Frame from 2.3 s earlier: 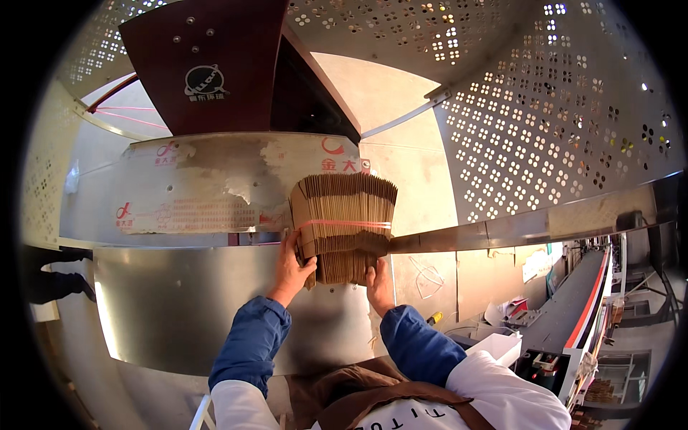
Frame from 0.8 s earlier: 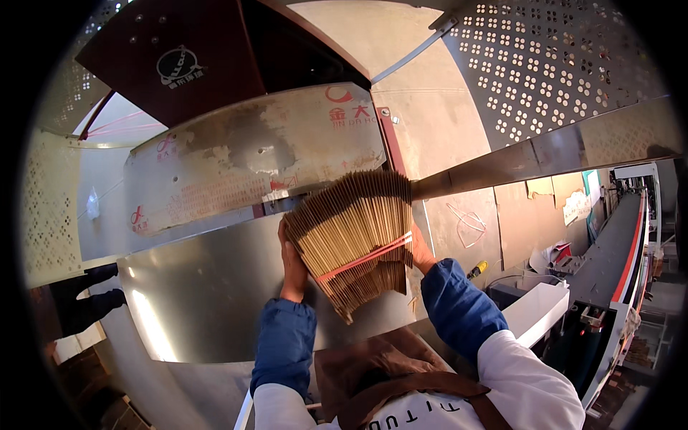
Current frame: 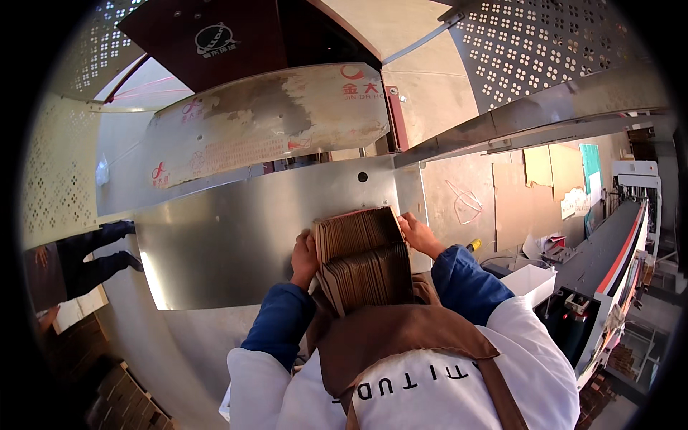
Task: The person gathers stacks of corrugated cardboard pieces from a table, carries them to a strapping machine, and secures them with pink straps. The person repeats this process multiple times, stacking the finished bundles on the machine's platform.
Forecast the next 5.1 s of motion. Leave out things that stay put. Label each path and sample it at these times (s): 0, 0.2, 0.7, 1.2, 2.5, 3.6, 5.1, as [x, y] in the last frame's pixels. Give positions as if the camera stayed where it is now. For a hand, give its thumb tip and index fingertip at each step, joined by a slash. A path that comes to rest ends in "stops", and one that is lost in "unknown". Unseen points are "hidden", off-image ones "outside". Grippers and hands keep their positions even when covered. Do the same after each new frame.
strapped bundle of brown cardboard blanks: [362, 259] [370, 258] [371, 259] [370, 258] [379, 250] [381, 249] [350, 230]
left hand: [313, 238]/[307, 231] [319, 236]/[319, 231] [324, 240]/[323, 230] [322, 234]/[324, 217] [331, 279]/[326, 254] [320, 255]/[321, 242] [296, 224]/[308, 219]
right hand: [400, 219]/[401, 217] [407, 221]/[401, 228] [406, 223]/[405, 221] [405, 219]/[404, 222] [420, 255]/[415, 245] [415, 254]/[412, 242] [393, 204]/[381, 205]

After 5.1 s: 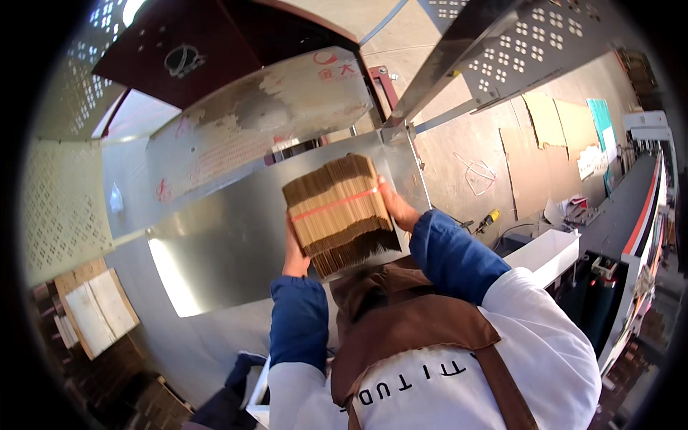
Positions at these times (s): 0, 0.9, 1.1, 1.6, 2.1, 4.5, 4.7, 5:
strapped bundle of brown cardboard blanks: [340, 214] [334, 238] [332, 222] [351, 239] [355, 229] [236, 300] stops
left hand: [283, 218]/[298, 211] [261, 231]/[286, 229] [273, 239]/[290, 242] [300, 229]/[303, 223] [282, 232]/[297, 229] unknown
right hand: [377, 179]/[370, 184] [368, 171]/[371, 201] [370, 198]/[376, 214] [370, 206]/[370, 196] [391, 178]/[377, 196] unknown

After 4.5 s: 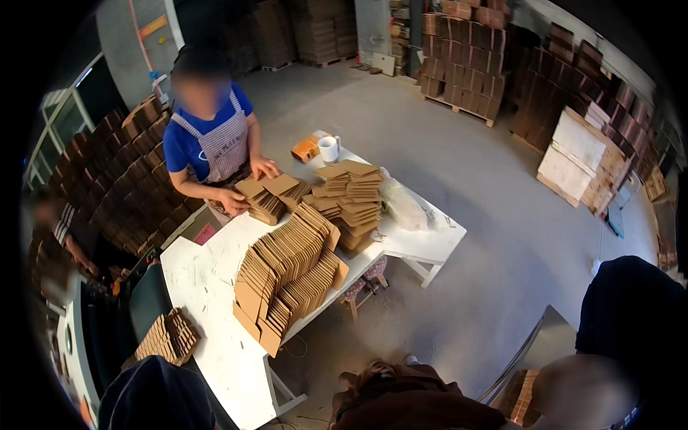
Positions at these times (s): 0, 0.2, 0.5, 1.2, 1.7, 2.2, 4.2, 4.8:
stack of brown cardboard blanks: [288, 274] [288, 274] [288, 274] [273, 270] [268, 276] [248, 309] outside outside

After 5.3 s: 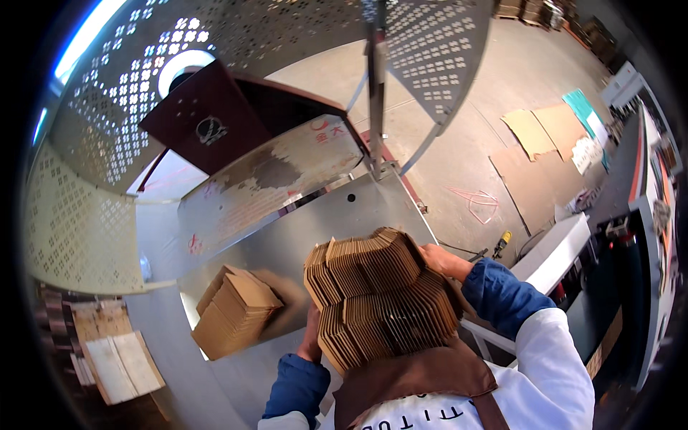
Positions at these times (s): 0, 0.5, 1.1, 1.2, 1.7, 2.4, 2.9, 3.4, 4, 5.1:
stack of brown cardboard blanks: [381, 298] [383, 272] [373, 274] [371, 271] [368, 211] [373, 205] [369, 212] [354, 191] [351, 179] [353, 168]
left hand: [334, 303]/[337, 294] [324, 270]/[340, 276] [332, 271]/[334, 278] [331, 270]/[337, 274] [355, 243]/[326, 213] [351, 241]/[325, 218] [355, 249]/[327, 231] [337, 224]/[313, 205] [332, 209]/[307, 193] [336, 206]/[315, 192]
right hand: [411, 248]/[412, 254] [396, 230]/[402, 237] [386, 238]/[393, 243] [384, 238]/[388, 241] [401, 224]/[392, 192] [319, 227]/[301, 198] [411, 222]/[423, 211] [394, 203]/[400, 205] [392, 190]/[392, 185] [394, 187]/[393, 181]

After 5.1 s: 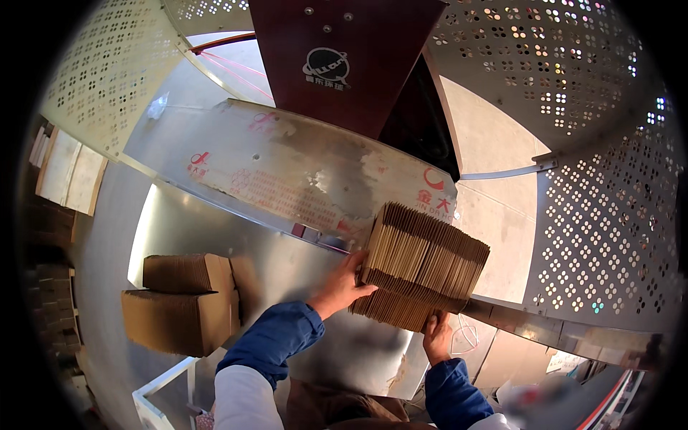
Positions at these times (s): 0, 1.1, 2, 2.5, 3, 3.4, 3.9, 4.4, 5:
stack of brown cardboard blanks: [420, 266] [418, 268] [413, 266] [397, 258] [391, 248] [394, 251] [392, 254] [383, 260] [363, 364]
left hand: [371, 287]/[364, 252] [379, 284]/[371, 249] [373, 282]/[366, 248] [364, 267]/[358, 239] [351, 255]/[344, 235] [358, 258]/[351, 238] [352, 263]/[347, 244] [343, 278]/[333, 247] [323, 380]/[314, 327]
right hand: [433, 317]/[438, 308] [433, 313]/[438, 307] [427, 311]/[432, 304] [420, 304]/[426, 301] [408, 294]/[417, 291] [410, 295]/[418, 291] [408, 299]/[416, 296] [402, 311]/[409, 311] [394, 392]/[419, 343]

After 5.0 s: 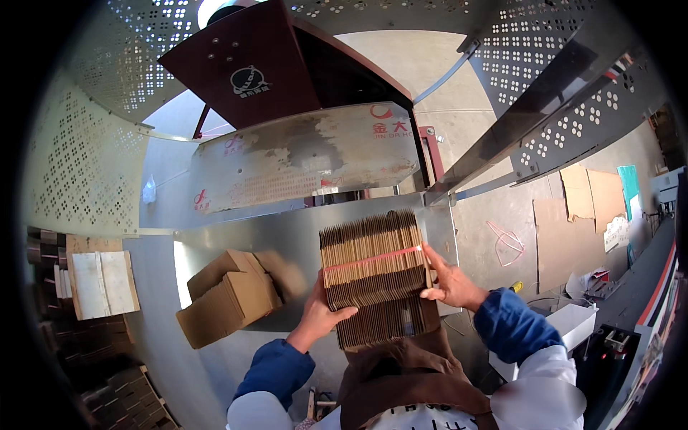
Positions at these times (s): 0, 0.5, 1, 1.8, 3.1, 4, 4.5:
strapped bundle of brown cardboard blanks: [229, 298] [229, 298] [229, 298] [229, 298] [279, 308] [335, 284] [327, 263]
stack of brown cardboard blanks: [377, 277] [396, 297] [381, 268] [410, 234] [402, 227] [402, 227] [398, 211]
left hand: [355, 312]/[329, 267] [341, 288]/[343, 280] [347, 272]/[326, 238] [425, 205]/[407, 176] [246, 313]/[240, 298] [291, 299]/[287, 290] [282, 282]/[272, 267]
right hand: [420, 296]/[427, 242] [438, 254]/[424, 260] [424, 261]/[410, 255] [461, 246]/[440, 239] [353, 310]/[355, 298] [452, 258]/[445, 256] [439, 231]/[428, 227]

